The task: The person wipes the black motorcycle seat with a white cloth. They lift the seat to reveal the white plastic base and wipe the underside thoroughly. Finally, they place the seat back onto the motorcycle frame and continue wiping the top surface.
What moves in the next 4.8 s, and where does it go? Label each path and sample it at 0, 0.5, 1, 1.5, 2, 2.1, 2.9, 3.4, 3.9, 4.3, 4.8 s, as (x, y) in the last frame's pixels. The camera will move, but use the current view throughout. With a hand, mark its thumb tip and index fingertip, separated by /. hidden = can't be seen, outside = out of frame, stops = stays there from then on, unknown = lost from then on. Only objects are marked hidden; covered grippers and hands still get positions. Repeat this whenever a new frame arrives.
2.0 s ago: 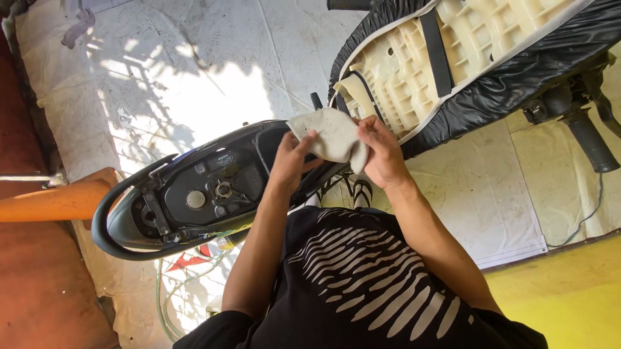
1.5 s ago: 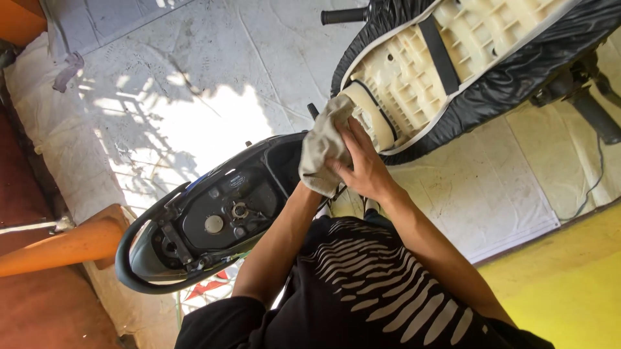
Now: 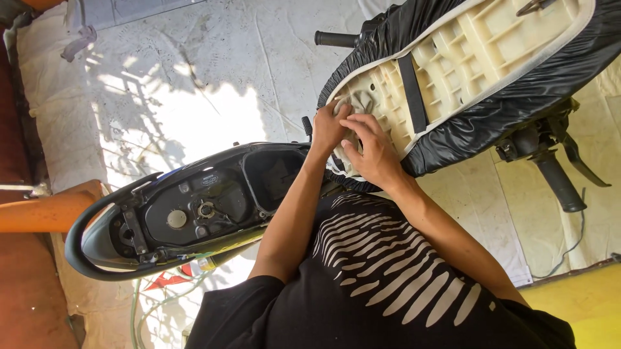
white cloth: (353, 105) (419, 31) (336, 96) (316, 158) (321, 159) (331, 162) (442, 157) (433, 139) (316, 144) (281, 165) (205, 165)
black motorcycle seat with white base: (466, 70) (466, 70) (466, 70) (466, 70) (466, 70) (466, 70) (439, 96) (415, 65) (254, 150) (263, 158) (251, 159)
left hand: (352, 106)/(351, 107) (436, 31)/(422, 10) (335, 103)/(332, 84) (312, 154)/(313, 150) (314, 142)/(326, 143) (312, 143)/(340, 149) (427, 153)/(429, 129) (369, 110)/(366, 81) (155, 203)/(173, 181) (182, 195)/(185, 211) (172, 196)/(175, 188)
right hand: (345, 142)/(340, 123) (364, 149)/(366, 126) (353, 155)/(354, 136) (345, 155)/(345, 138) (303, 165)/(331, 131) (307, 160)/(329, 130) (473, 135)/(455, 118) (431, 81)/(415, 75) (310, 113)/(309, 114) (278, 139)/(280, 140) (224, 175)/(199, 161)

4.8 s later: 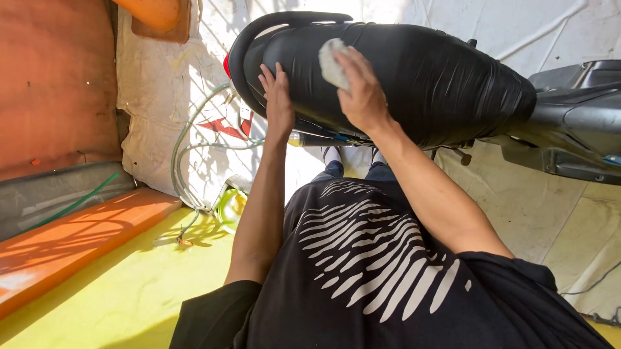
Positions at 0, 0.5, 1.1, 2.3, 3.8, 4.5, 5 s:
white cloth: (334, 62) (433, 144) (400, 73) (277, 44) (397, 58) (315, 42) (430, 125)
left hand: (282, 76)/(279, 63) (284, 85)/(282, 71) (323, 97)/(302, 70) (334, 114)/(317, 84) (293, 73)/(284, 42) (268, 77)/(251, 45) (273, 76)/(253, 44)
right hand: (344, 84)/(334, 53) (415, 164)/(407, 166) (397, 86)/(390, 68) (263, 60)/(251, 59) (387, 74)/(394, 59) (315, 60)/(301, 55) (429, 131)/(439, 120)

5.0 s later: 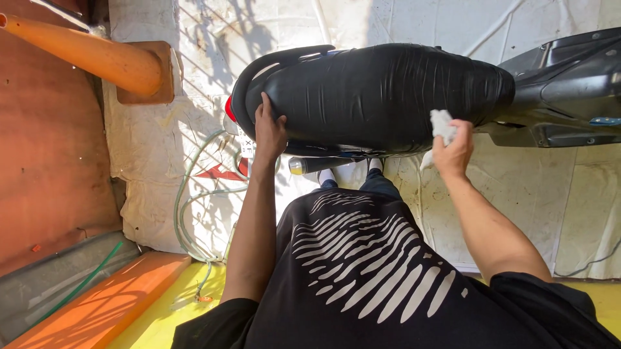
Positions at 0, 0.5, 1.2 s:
white cloth: (441, 132) (298, 157) (307, 140)
left hand: (285, 117)/(262, 93) (283, 121)/(264, 96) (266, 123)/(261, 107)
right hand: (441, 138)/(448, 126) (312, 151)/(296, 144) (308, 149)/(302, 145)

